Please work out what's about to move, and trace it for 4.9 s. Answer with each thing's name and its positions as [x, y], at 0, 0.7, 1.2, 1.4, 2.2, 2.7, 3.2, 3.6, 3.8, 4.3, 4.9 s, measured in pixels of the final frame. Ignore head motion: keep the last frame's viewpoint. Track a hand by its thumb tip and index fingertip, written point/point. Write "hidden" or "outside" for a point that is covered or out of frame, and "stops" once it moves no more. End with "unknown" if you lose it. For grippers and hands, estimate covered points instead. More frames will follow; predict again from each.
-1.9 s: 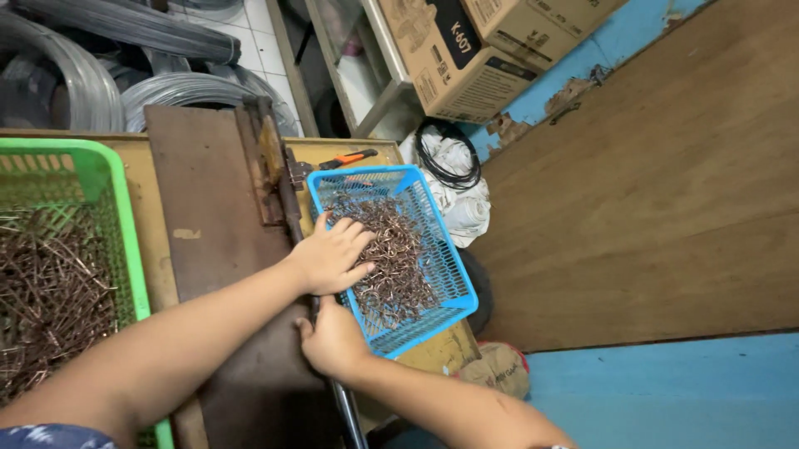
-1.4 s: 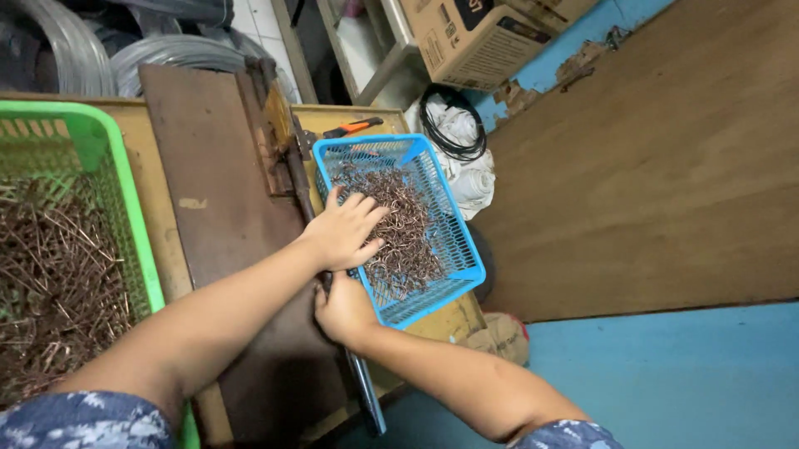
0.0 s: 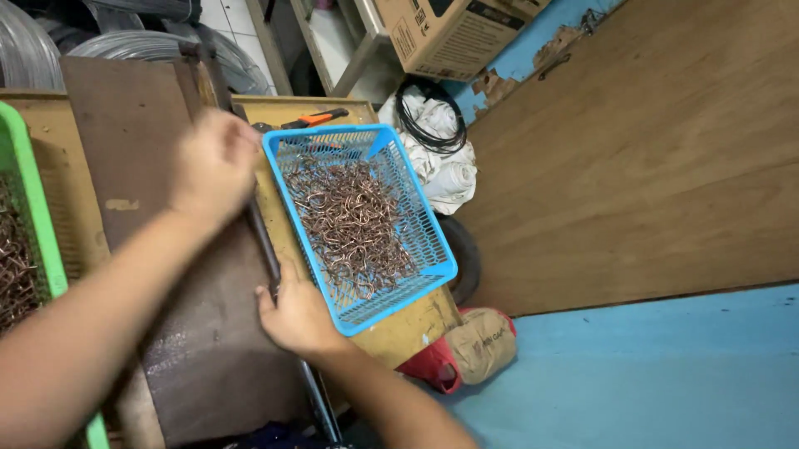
metal cutter lever handle: [267, 249] [266, 247] [265, 241] [271, 226] [270, 238] [272, 237] [270, 240] [276, 236] [278, 232] [287, 223] [282, 224]
bent copper wire piece: [246, 140] [200, 137] [208, 142] [207, 144] hidden hidden hidden hidden hidden hidden hidden
left hand: [250, 136]/[249, 138] [197, 142]/[194, 137] [206, 140]/[202, 139] [203, 144]/[203, 143] [172, 231]/[170, 236] [57, 132]/[50, 78] outside [70, 316]/outside [29, 333]/outside outside outside
right hand: [261, 291]/[280, 262] [263, 296]/[277, 240] [260, 295]/[283, 240] [267, 285]/[290, 218] [267, 293]/[288, 233] [270, 287]/[285, 245] [266, 288]/[286, 240] [272, 279]/[287, 236] [276, 274]/[291, 234] [283, 268]/[295, 238] [280, 272]/[292, 242]

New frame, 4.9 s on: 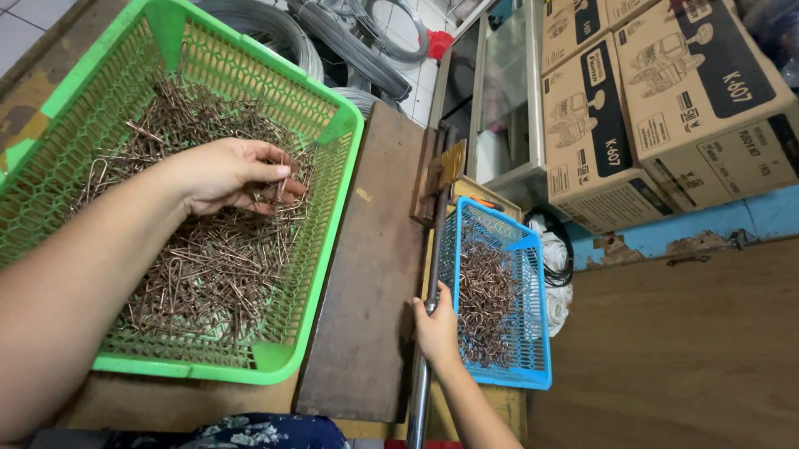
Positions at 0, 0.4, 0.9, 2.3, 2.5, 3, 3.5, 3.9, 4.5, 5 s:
left hand: [288, 175]/[296, 169] [275, 189]/[293, 164] [285, 186]/[286, 173] [260, 182]/[267, 171] [274, 194]/[273, 182] [285, 212]/[281, 201] [276, 141]/[275, 140] [281, 145]/[284, 144] [273, 163]/[275, 168] [247, 217]/[269, 184]

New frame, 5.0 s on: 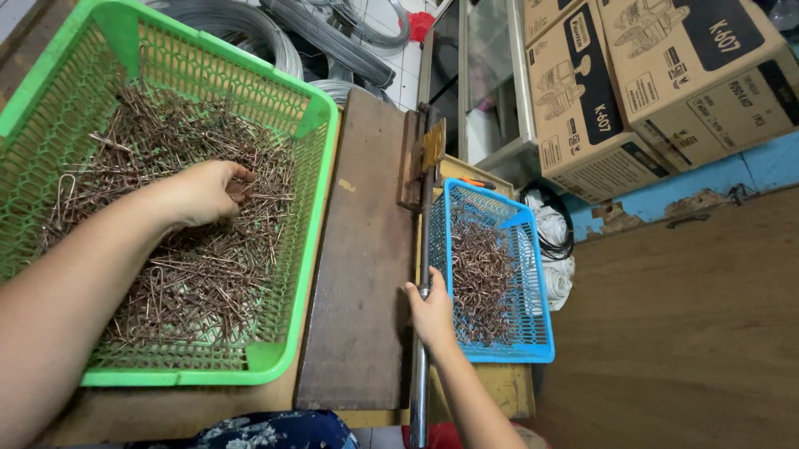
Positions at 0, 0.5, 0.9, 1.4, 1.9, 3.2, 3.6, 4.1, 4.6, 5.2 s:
metal cutter lever handle: [426, 249] [425, 251] [425, 251] [425, 250] [425, 249] [424, 252] [426, 253] [427, 248] [440, 242] [488, 214]
bent copper wire piece: hidden hidden hidden hidden hidden hidden hidden hidden [346, 163] [399, 162]
left hand: [232, 216]/[251, 181] [199, 196]/[246, 169] [202, 217]/[193, 210] [239, 188]/[231, 177] [247, 185]/[249, 150] [246, 153]/[253, 153] [252, 182]/[249, 163] [210, 189]/[195, 188] [322, 166]/[307, 180] [382, 166]/[379, 169]
right hand: [410, 283]/[425, 268] [409, 283]/[424, 269] [410, 283]/[423, 269] [410, 283]/[423, 268] [411, 281]/[420, 269] [409, 283]/[420, 270] [410, 287]/[436, 254] [411, 284]/[433, 251] [423, 291]/[447, 244] [478, 251]/[500, 214]

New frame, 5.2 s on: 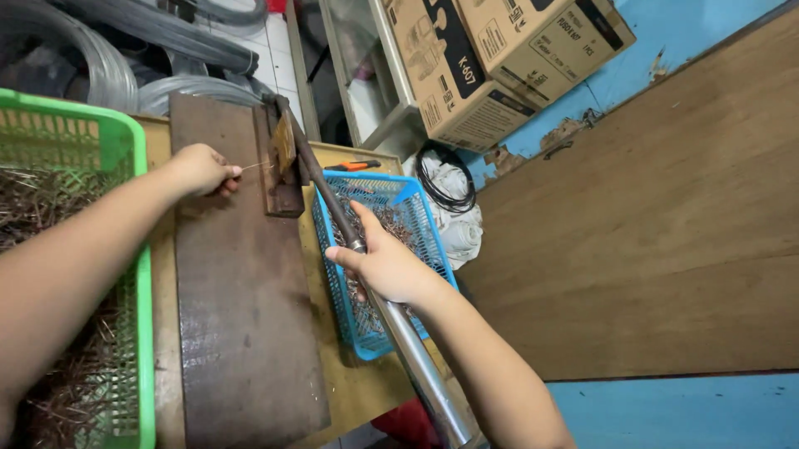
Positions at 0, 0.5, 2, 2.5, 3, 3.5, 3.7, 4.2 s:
metal cutter lever handle: [337, 212] [334, 213] [307, 255] stops
bent copper wire piece: [250, 167] [259, 167] hidden [280, 165] stops
left hand: [238, 173]/[237, 176] [242, 170]/[240, 180] [311, 166]/[295, 139] [372, 265]/[373, 226] [373, 265]/[377, 231] [369, 264]/[377, 231] stops
right hand: [333, 257]/[355, 207] [326, 264]/[347, 213] [302, 299]/[320, 259] [294, 303]/[310, 278] [305, 305]/[317, 284] stops

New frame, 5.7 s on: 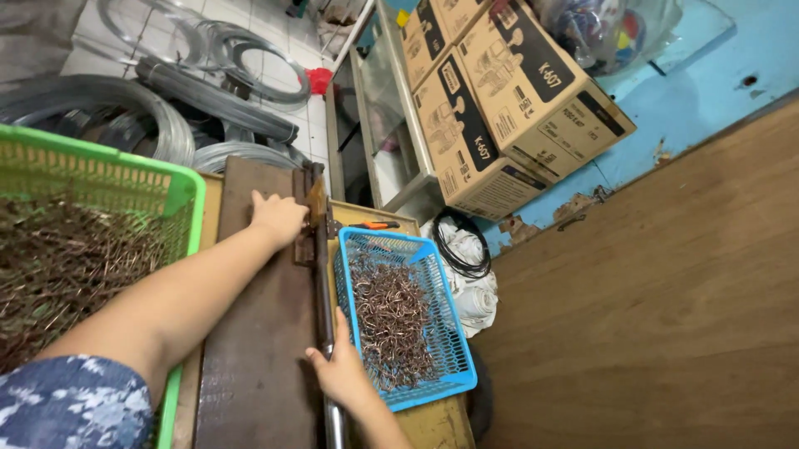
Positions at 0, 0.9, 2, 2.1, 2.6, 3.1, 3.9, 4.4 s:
bent copper wire piece: [307, 224] [278, 279] hidden hidden hidden hidden hidden hidden
left hand: [302, 223]/[302, 222] [263, 281]/[260, 283] [97, 338]/[36, 255] [112, 354]/[51, 266] [124, 367]/[94, 322] [105, 361]/[101, 324] [95, 312]/[118, 288] [87, 287]/[111, 262]

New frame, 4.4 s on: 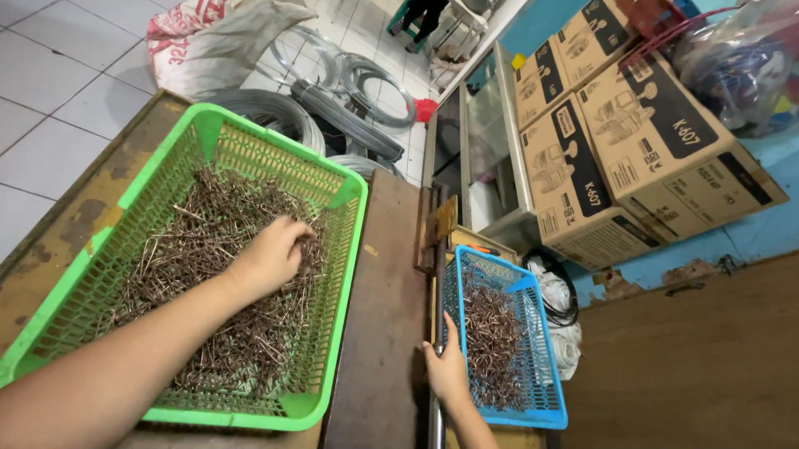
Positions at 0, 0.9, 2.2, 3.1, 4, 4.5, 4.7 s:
metal cutter lever handle: [439, 308] [440, 310] [440, 310] [443, 313] [479, 302] [469, 297] [474, 295]
bent copper wire piece: hidden hidden hidden [365, 264] [412, 237] [422, 241] [421, 241]
left hand: [301, 253]/[315, 238] [309, 266]/[291, 228] [310, 259]/[310, 250] [356, 270]/[361, 261] [405, 236]/[408, 237] [412, 236]/[417, 235] [410, 241]/[415, 239]
right hand: [427, 344]/[445, 313] [425, 344]/[444, 316] [424, 347]/[445, 315] [428, 351]/[453, 315] [473, 336]/[483, 298] [457, 339]/[472, 301] [465, 336]/[478, 298]

